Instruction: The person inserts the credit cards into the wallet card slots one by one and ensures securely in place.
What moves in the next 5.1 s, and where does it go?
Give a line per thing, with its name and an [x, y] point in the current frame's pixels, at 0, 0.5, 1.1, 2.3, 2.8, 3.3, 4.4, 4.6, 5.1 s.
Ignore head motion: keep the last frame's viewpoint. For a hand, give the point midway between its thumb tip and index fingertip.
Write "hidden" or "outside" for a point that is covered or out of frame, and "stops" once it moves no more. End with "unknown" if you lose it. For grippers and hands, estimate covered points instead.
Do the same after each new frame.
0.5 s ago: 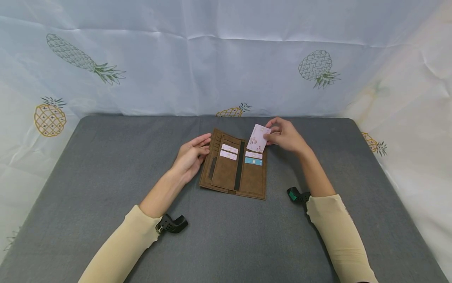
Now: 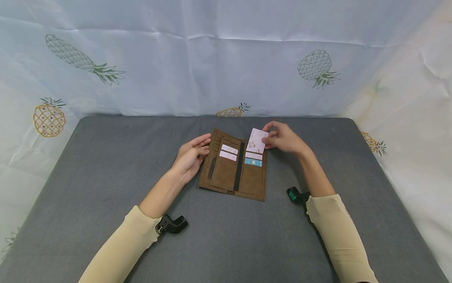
pink floral card: [257, 141] [256, 146] [254, 150] stops
pink floral card: [281, 140] [281, 140] [281, 140] [281, 140] [281, 138] [281, 139] [289, 145] [288, 145] [268, 135]
right hand: [264, 136] [262, 144] [261, 151] [268, 138] [276, 135] [278, 139] [284, 137] [284, 134] [269, 124]

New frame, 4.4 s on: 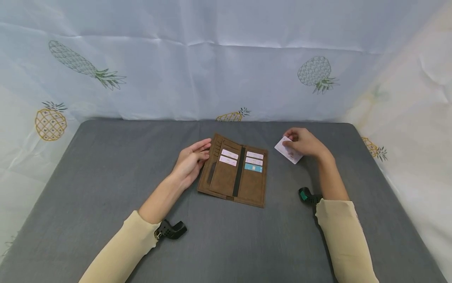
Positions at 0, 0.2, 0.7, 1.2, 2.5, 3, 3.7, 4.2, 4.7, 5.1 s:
pink floral card: [289, 149] [288, 150] [268, 140] [244, 137] [234, 140] [234, 142] [233, 146] [231, 148] stops
right hand: [284, 141] [284, 138] [269, 129] [250, 126] [240, 131] [239, 136] [235, 144] [235, 148] [235, 151] [245, 145]

